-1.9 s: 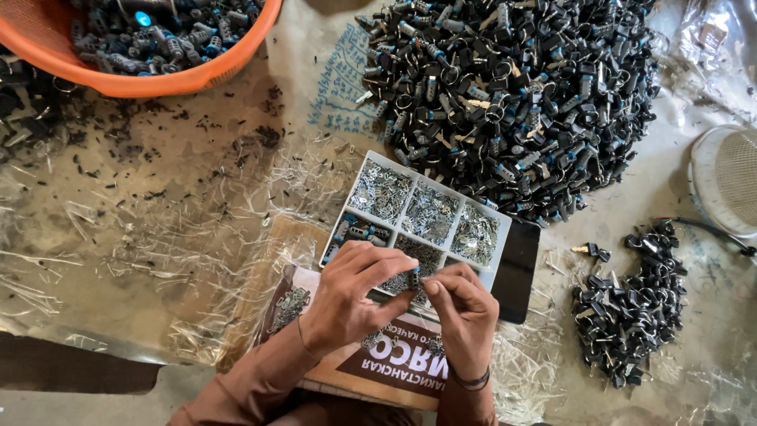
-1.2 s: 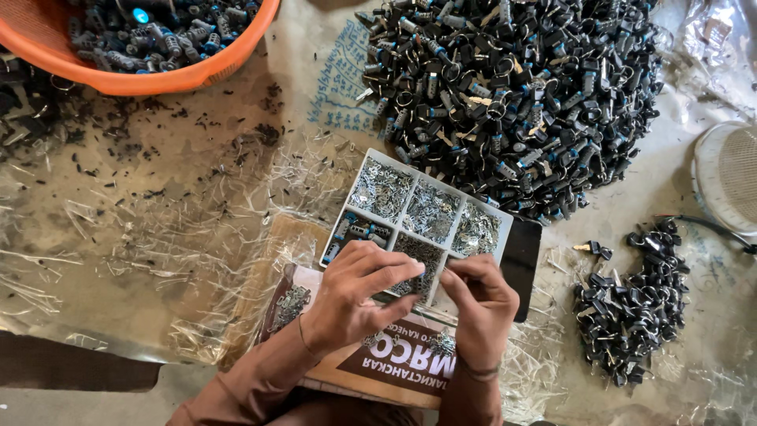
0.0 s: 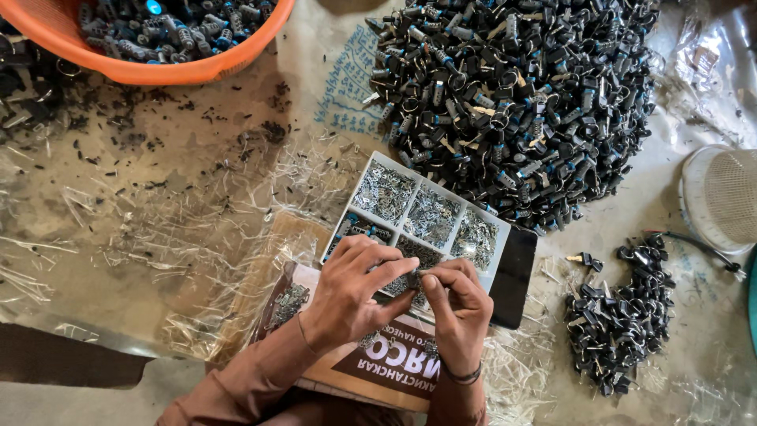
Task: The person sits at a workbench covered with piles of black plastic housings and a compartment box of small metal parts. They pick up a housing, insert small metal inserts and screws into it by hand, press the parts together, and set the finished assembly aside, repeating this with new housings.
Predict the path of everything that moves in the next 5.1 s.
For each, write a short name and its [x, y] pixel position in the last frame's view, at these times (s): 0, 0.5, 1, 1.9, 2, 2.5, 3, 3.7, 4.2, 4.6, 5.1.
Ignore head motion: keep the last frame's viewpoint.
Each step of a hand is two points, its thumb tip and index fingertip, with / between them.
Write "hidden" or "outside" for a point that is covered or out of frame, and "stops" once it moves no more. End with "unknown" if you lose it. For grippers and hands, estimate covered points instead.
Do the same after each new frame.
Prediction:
right hand: [425, 279]/[424, 278] [427, 276]/[424, 278] [425, 278]/[425, 273] [424, 276]/[426, 270] [420, 277]/[424, 273] [424, 289]/[428, 276] [425, 270]/[432, 260] [430, 278]/[428, 276] [426, 277]/[423, 275] [424, 279]/[420, 282] [420, 286]/[424, 281]

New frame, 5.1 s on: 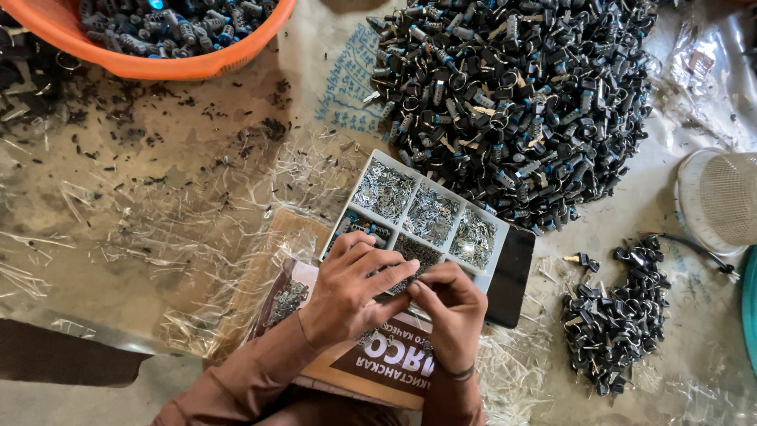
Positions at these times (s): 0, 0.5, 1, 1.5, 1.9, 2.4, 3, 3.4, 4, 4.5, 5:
grey lock cylinder with blue ring: [410, 282] [401, 286] [395, 281] [390, 288] [392, 365] [397, 416] [382, 400] [394, 419] outside outside [347, 389]
black-headed keys on a ring: [585, 260] [585, 260] [546, 326] [503, 395] [487, 369] stops
left hand: [415, 297]/[415, 261] [400, 301]/[399, 267] [393, 295]/[393, 263] [391, 306]/[388, 272] [392, 374]/[392, 350] [396, 424]/[403, 397] [378, 411]/[386, 383] outside/[401, 401] outside/[400, 408] outside/[402, 414] [341, 409]/[352, 369]
right hand: [419, 284]/[423, 280] [468, 294]/[472, 285] [585, 266]/[594, 251] [507, 393]/[514, 373] [480, 362]/[492, 351] [411, 403]/[442, 384] [383, 410]/[426, 385] outside [396, 424]/[409, 425] outside/[402, 425] [364, 374]/[386, 356]

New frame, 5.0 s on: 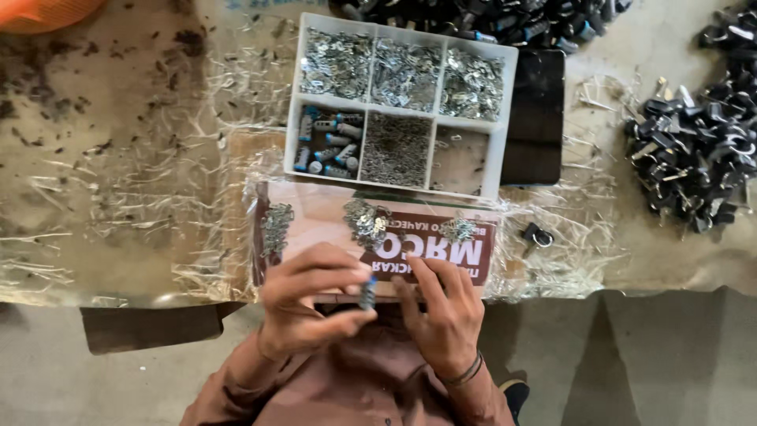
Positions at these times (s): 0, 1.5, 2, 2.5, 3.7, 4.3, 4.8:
grey lock cylinder with blue ring: [368, 295] [414, 317] [385, 295] [403, 308] [425, 324] [418, 323] [407, 313]
left hand: [369, 315]/[365, 273] [405, 338]/[411, 301] [382, 316]/[381, 276] [398, 331]/[400, 288] [412, 340]/[420, 303] [410, 345]/[414, 305] [404, 331]/[405, 291]
right hand: [397, 277]/[415, 253] [427, 320]/[431, 311] [406, 287]/[416, 244] [426, 320]/[433, 311] [464, 324]/[448, 306] [447, 316]/[444, 295] [427, 307]/[466, 267]

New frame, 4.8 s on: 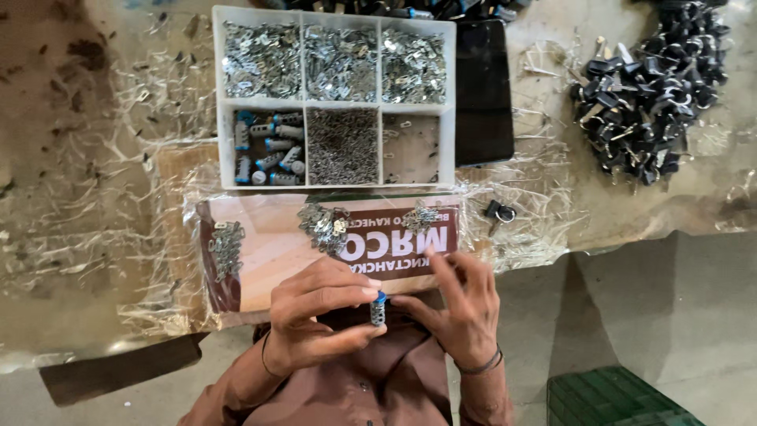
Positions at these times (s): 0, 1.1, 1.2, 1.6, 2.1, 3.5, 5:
grey lock cylinder with blue ring: [377, 310] [399, 308] [400, 308] [403, 313] [405, 319] [341, 316] [341, 315]
left hand: [377, 329]/[371, 289] [394, 325]/[390, 287] [395, 327]/[392, 290] [398, 332]/[397, 294] [397, 337]/[400, 300] [352, 329]/[334, 294] [362, 341]/[332, 292]
right hand: [401, 296]/[434, 251] [418, 309]/[417, 306] [416, 310]/[415, 305] [420, 313]/[426, 310] [414, 315]/[421, 312] [369, 287]/[361, 277] [383, 302]/[389, 302]

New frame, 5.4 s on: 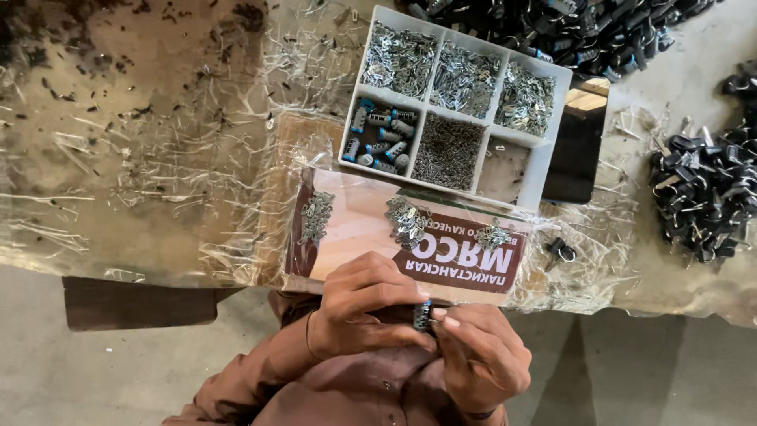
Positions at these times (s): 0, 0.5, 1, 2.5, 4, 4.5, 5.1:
grey lock cylinder with blue ring: [422, 316] [420, 316] [385, 292] [423, 305] [434, 341] [433, 334] [415, 310]
left hand: [429, 344]/[421, 293] [425, 346]/[420, 295] [397, 324]/[382, 268] [428, 334]/[426, 282] [419, 347]/[428, 324] [416, 335]/[435, 313] [402, 320]/[408, 304]
right hand: [436, 316]/[450, 316] [434, 316]/[440, 297] [402, 300]/[423, 257] [405, 350]/[431, 305] [422, 340]/[442, 324] [423, 332]/[444, 320] [447, 360]/[446, 339]

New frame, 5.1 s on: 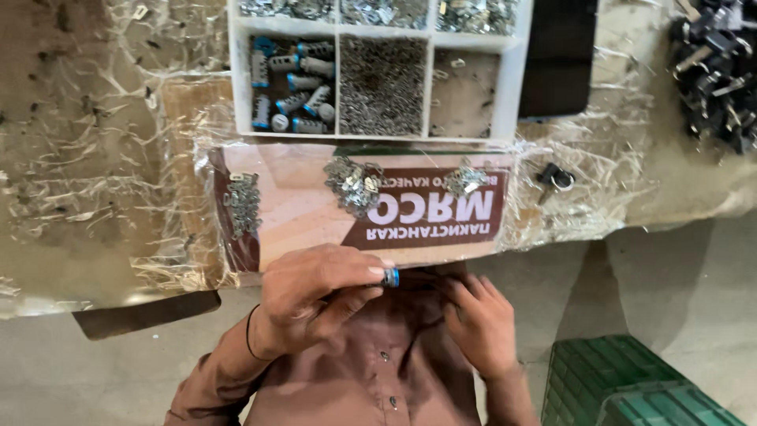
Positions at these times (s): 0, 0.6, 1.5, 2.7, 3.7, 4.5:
grey lock cylinder with blue ring: [386, 277] [389, 321] [386, 336] [434, 293] [439, 261] [426, 248]
left hand: [374, 290]/[374, 274] [381, 325]/[382, 317] [374, 341]/[376, 336] [423, 300]/[423, 285] [432, 285]/[431, 256] [414, 261]/[414, 244]
right hand: [452, 302]/[447, 283] [432, 280]/[432, 265] [445, 248]/[438, 241] [449, 307]/[480, 306] [470, 290]/[477, 283] [446, 278]/[456, 266]

